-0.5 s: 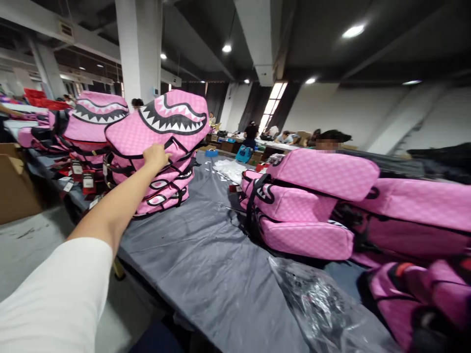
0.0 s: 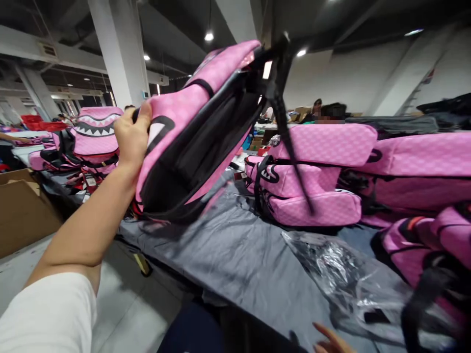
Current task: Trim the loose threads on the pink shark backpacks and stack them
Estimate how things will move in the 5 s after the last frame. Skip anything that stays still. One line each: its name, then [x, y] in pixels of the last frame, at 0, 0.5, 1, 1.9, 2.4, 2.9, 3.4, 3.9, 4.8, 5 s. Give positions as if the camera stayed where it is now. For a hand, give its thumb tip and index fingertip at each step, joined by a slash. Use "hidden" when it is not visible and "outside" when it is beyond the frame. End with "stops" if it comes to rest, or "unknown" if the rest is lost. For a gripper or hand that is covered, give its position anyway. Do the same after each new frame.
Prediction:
pink shark backpack: [197, 132] [223, 220] [241, 282] [244, 284] [245, 283] [245, 283] [250, 284] [257, 277] [254, 284] [251, 280]
green thread-trimming tool: hidden hidden hidden hidden hidden hidden hidden [315, 335] [287, 348] [338, 348]

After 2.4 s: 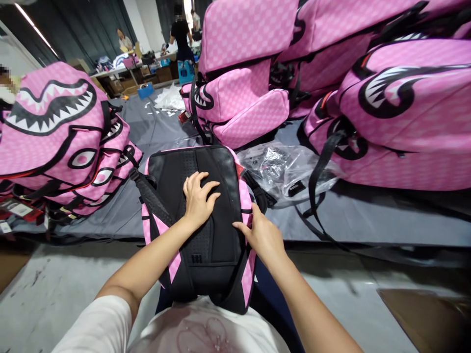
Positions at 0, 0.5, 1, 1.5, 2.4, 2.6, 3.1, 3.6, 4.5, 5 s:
pink shark backpack: [197, 224] [198, 223] [199, 223] [196, 218] [204, 223] [200, 220] [196, 209] stops
green thread-trimming tool: hidden hidden hidden [250, 236] [238, 250] [270, 230] [264, 210] [259, 208] stops
left hand: [217, 192]/[217, 187] [217, 186]/[217, 186] [233, 219]/[233, 222] [239, 254]/[238, 249] [226, 185]/[217, 172] [226, 209]/[224, 189] [227, 207]/[224, 202] [228, 207]/[223, 203] stops
right hand: [236, 221]/[250, 205] [236, 221]/[250, 206] [244, 220]/[251, 205] [239, 219]/[237, 213] [231, 238]/[235, 229] [248, 217]/[251, 216] [244, 201]/[244, 206] [237, 201]/[239, 207] stops

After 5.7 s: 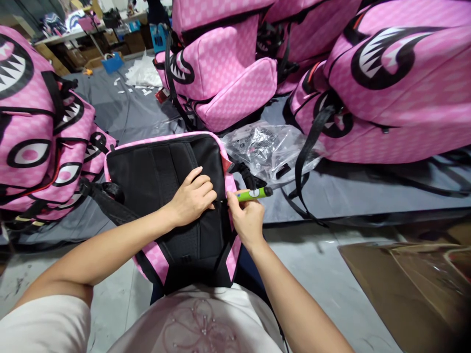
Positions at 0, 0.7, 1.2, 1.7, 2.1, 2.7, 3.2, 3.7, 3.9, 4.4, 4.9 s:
pink shark backpack: [177, 209] [172, 213] [144, 256] [197, 291] [198, 274] [207, 259] [205, 256] [204, 257] [202, 255] [205, 253] [205, 251]
green thread-trimming tool: [249, 195] [248, 204] [268, 237] [255, 221] [258, 215] [229, 270] [232, 257] [244, 219] [219, 216] [220, 216] [216, 217]
left hand: [217, 201]/[208, 198] [216, 204]/[205, 200] [204, 255]/[178, 246] [221, 248]/[202, 246] [201, 225]/[200, 212] [200, 196]/[213, 155] [195, 202]/[216, 162] [196, 197]/[200, 158] [197, 197]/[199, 158] [194, 188]/[199, 160] [195, 186]/[200, 160]
right hand: [225, 192]/[227, 200] [223, 198]/[226, 202] [214, 234]/[219, 232] [217, 229]/[228, 235] [223, 223]/[231, 226] [208, 242]/[197, 236] [212, 235]/[202, 226] [220, 213]/[223, 203] [204, 216]/[205, 210] [210, 221]/[204, 209] [211, 217]/[200, 213]

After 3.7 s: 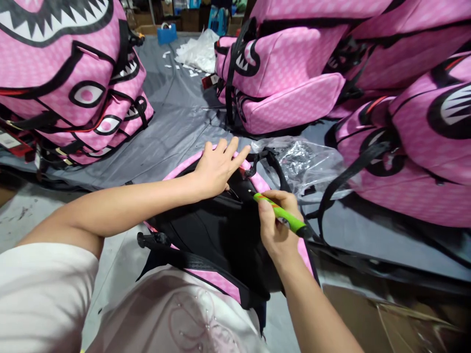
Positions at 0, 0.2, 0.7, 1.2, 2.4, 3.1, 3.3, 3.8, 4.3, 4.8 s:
pink shark backpack: [221, 237] [219, 236] [222, 234] [223, 233] [224, 228] stops
green thread-trimming tool: [281, 214] [254, 205] [255, 205] [249, 205] [253, 201] [250, 200] [251, 201] [249, 201] [248, 201] [253, 202]
left hand: [227, 183]/[249, 147] [229, 183]/[247, 147] [230, 174]/[246, 149] [231, 173]/[245, 149] [232, 175]/[245, 149] [234, 174]/[246, 150] stops
right hand: [258, 201]/[261, 194] [238, 200]/[240, 196] [242, 206]/[238, 195] [243, 204]/[232, 197] [251, 202]/[238, 199] [250, 200]/[234, 198] stops

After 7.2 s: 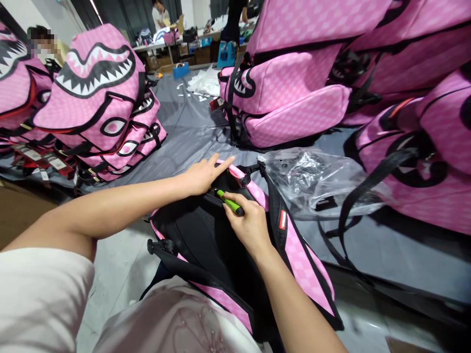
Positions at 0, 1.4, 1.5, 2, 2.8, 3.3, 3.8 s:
pink shark backpack: [239, 250] [228, 239] stops
green thread-trimming tool: [231, 204] [229, 199] [225, 196] [222, 196] [226, 199] [228, 201] [224, 199]
left hand: [207, 183]/[232, 157] [208, 181]/[220, 154] stops
right hand: [226, 204]/[221, 196] [219, 195]/[223, 193] [220, 195]/[224, 194] [219, 194]/[219, 192] [220, 200]/[215, 191] stops

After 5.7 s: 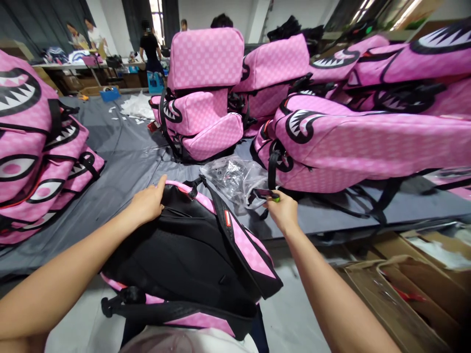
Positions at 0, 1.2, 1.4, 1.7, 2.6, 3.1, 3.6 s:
pink shark backpack: [188, 260] [166, 266] [167, 266] [186, 264] [177, 259] [185, 254] [199, 262]
green thread-trimming tool: [277, 198] [213, 249] [215, 230] [198, 204] [166, 210] [232, 206] [240, 288]
small black and pink card: [264, 194] [196, 222] [199, 218] [186, 208] hidden hidden hidden
left hand: [162, 204]/[164, 177] [180, 240]/[186, 242] [174, 238]/[179, 234] [153, 224]/[135, 202] [152, 221]/[140, 209] [147, 219]/[139, 213] [162, 233]/[158, 213]
right hand: [267, 197]/[262, 194] [190, 229]/[196, 236] [192, 218]/[200, 224] [189, 204]/[184, 203] [165, 210]/[156, 206] [202, 214]/[197, 219] [236, 303]/[231, 293]

